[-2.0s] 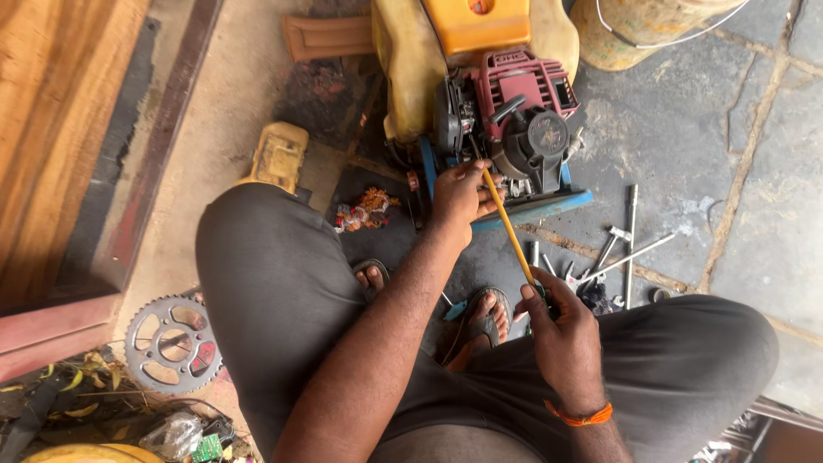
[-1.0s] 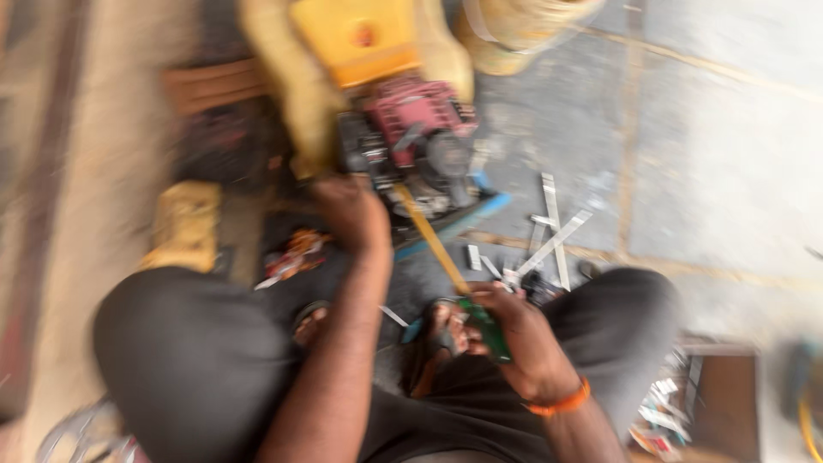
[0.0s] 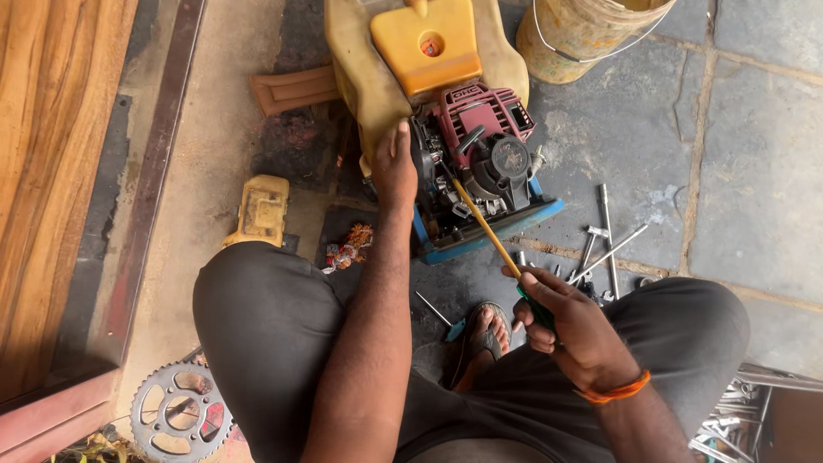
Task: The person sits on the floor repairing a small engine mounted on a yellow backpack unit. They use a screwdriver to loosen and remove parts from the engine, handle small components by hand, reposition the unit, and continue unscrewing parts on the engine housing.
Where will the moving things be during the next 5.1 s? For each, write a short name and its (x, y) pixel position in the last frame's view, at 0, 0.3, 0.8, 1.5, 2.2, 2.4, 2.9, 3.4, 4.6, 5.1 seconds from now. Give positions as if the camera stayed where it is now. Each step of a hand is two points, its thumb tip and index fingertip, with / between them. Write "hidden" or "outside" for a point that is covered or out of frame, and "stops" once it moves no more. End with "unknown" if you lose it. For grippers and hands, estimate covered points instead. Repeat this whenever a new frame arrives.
left hand: (402, 127)/(405, 126) (444, 173)/(452, 212) (458, 186)/(477, 194) (474, 187)/(473, 206) (464, 187)/(481, 195) (465, 185)/(472, 196) (462, 183)/(477, 192) (455, 181)/(476, 189) (448, 175)/(464, 181) (405, 151)/(403, 159)
right hand: (520, 290)/(517, 276) (508, 282)/(516, 266) (525, 292)/(501, 301) (514, 299)/(532, 291) (526, 295)/(515, 286) (513, 298)/(519, 279) (519, 299)/(522, 283) (526, 295)/(509, 288) (509, 285)/(499, 270) (514, 273)/(485, 270)

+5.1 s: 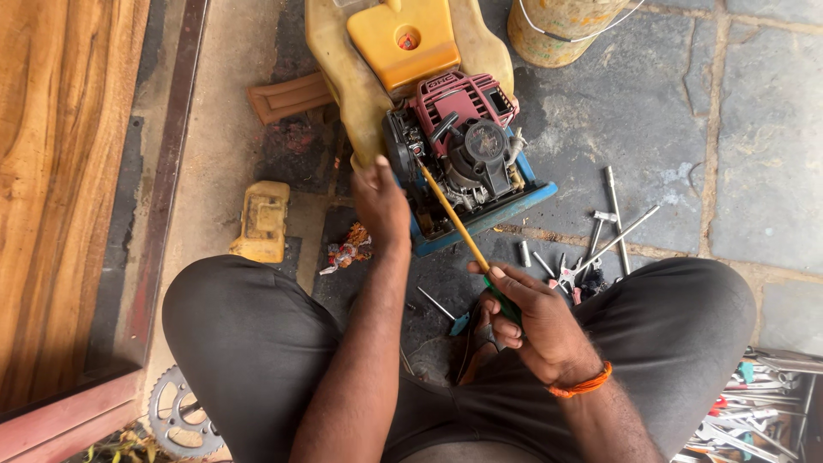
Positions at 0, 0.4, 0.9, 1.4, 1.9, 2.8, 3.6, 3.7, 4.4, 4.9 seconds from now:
long screwdriver with yellow shaft and green handle: (469, 243) (453, 237) (471, 242) (479, 242) (482, 242) (481, 245) (481, 242) (480, 241) (484, 242) (487, 237)
left hand: (386, 157)/(386, 165) (393, 116)/(394, 108) (394, 150)/(382, 160) (441, 182)/(457, 191) (438, 173)/(458, 184) (438, 176)/(453, 188) (427, 171)/(453, 173) (427, 171)/(454, 173) (448, 173)/(469, 190) (459, 175)/(462, 197)
right hand: (500, 273)/(471, 272) (467, 268)/(450, 264) (495, 276)/(487, 263) (517, 274)/(489, 267) (511, 282)/(493, 279) (500, 290)/(503, 271) (499, 301)/(525, 279) (501, 296)/(518, 288) (540, 269)/(505, 279) (519, 296)/(532, 282)

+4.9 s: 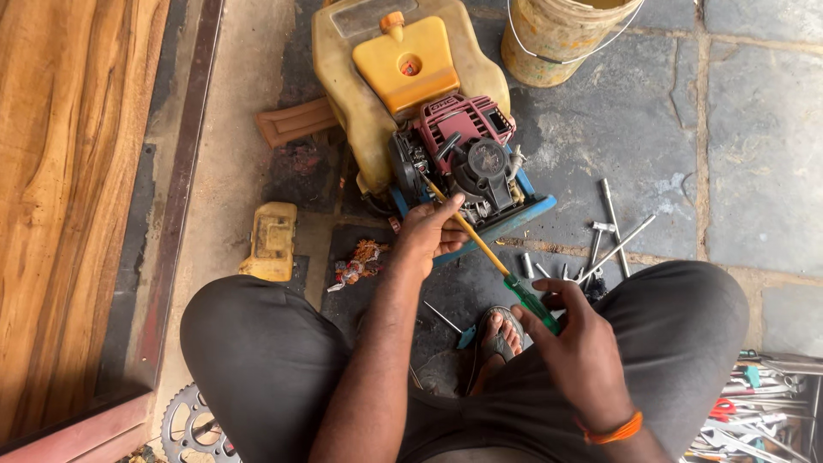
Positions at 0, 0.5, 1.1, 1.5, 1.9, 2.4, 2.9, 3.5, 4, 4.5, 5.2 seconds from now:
long screwdriver with yellow shaft and green handle: (490, 253) (484, 252) (486, 243) (474, 244) (470, 246) (472, 248) (464, 255) (485, 258) (491, 257) stops
left hand: (461, 195)/(464, 215) (455, 197)/(466, 212) (446, 192)/(462, 206) (383, 137)/(383, 127) (400, 138)/(403, 133) (400, 139)/(402, 132) (397, 141)/(400, 136) (387, 174)/(389, 180) (439, 190)/(445, 188) (438, 183)/(443, 183) (461, 199)/(475, 210)
right hand: (524, 310)/(535, 296) (510, 309)/(519, 286) (502, 285)/(510, 261) (497, 298)/(496, 256) (492, 293)/(495, 269) (485, 301)/(492, 271) (474, 295)/(480, 277) (497, 301)/(504, 283) (510, 300)/(517, 277) (503, 289)/(511, 268) (534, 272)/(508, 278)

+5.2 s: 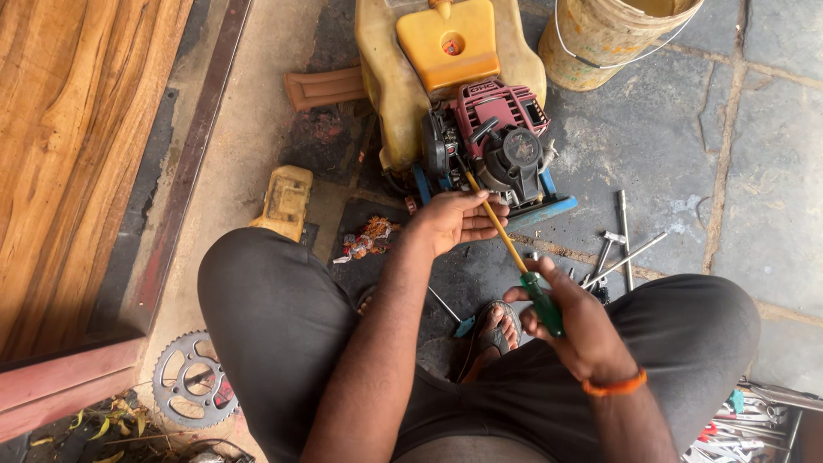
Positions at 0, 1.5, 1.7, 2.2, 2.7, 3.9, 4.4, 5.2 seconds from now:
long screwdriver with yellow shaft and green handle: (511, 247) (512, 245) (511, 246) (516, 244) (512, 237) (498, 216) (494, 215) (508, 235)
left hand: (484, 190)/(496, 204) (495, 193)/(500, 211) (497, 196)/(500, 209) (499, 195)/(499, 210) (419, 149)/(423, 163) (435, 115)/(439, 123) (435, 116)/(437, 119) (432, 116)/(427, 109)
right hand: (550, 270)/(522, 274) (547, 286)/(516, 292) (533, 295)/(536, 275) (529, 287)/(536, 272) (534, 271)/(525, 270) (541, 266)/(514, 271) (521, 283)/(530, 261) (528, 272)/(507, 274)

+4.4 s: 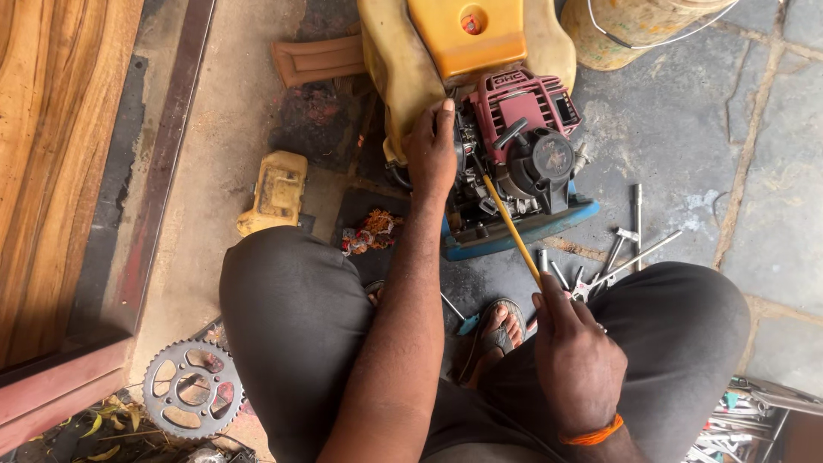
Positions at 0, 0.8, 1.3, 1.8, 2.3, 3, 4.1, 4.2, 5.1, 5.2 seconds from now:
long screwdriver with yellow shaft and green handle: (526, 255) (533, 266) outside (525, 298) stops
left hand: (447, 107)/(448, 107) (444, 108)/(438, 95) (450, 149)/(423, 120) (453, 165)/(421, 117) (455, 164)/(421, 125) (461, 166)/(421, 137) (464, 165)/(424, 139) (464, 165)/(425, 140) (454, 176)/(407, 150) (434, 177)/(391, 161)
right hand: (538, 304)/(549, 279) (547, 292)/(522, 290) (771, 397)/(761, 372) (606, 333)/(609, 329) (641, 306)/(640, 303) (714, 279)/(726, 279) (475, 219)/(472, 166) (476, 219)/(473, 167) (493, 254)/(496, 207) (529, 275)/(525, 223)

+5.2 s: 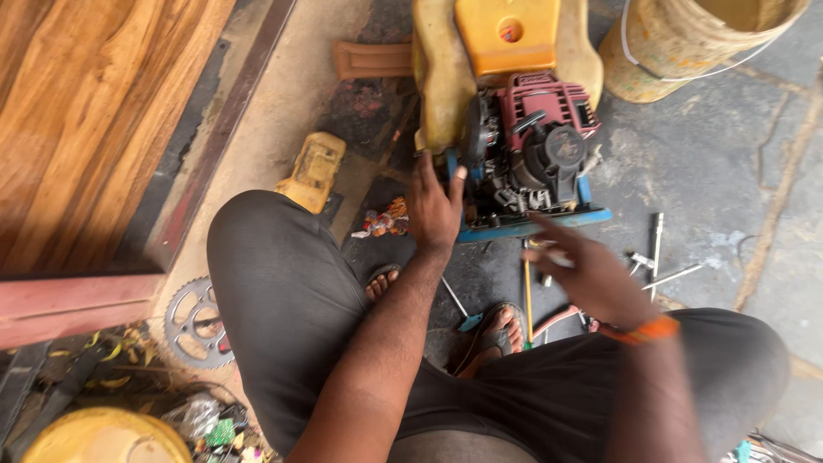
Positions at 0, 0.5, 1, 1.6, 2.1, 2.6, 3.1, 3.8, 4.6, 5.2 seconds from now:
small dark screw: (429, 293) (429, 293) (429, 293) (438, 288) (445, 284) (546, 271) (556, 277) (599, 161) (591, 164) (600, 171)
left hand: (458, 171)/(422, 152) (387, 225)/(381, 233) (420, 270)/(419, 271) (438, 292)/(439, 287) (438, 298)/(439, 296) (530, 273)/(525, 275) (541, 269)/(542, 275) (521, 208)/(530, 207) (560, 182)/(554, 178) (553, 186)/(547, 179)
right hand: (531, 260)/(535, 216) (718, 332)/(739, 322) (710, 311)/(735, 303) (716, 322)/(744, 319) (708, 310)/(742, 306) (601, 302)/(613, 279) (553, 292)/(554, 275) (594, 174)/(601, 169) (581, 179)/(591, 173) (588, 183)/(592, 183)

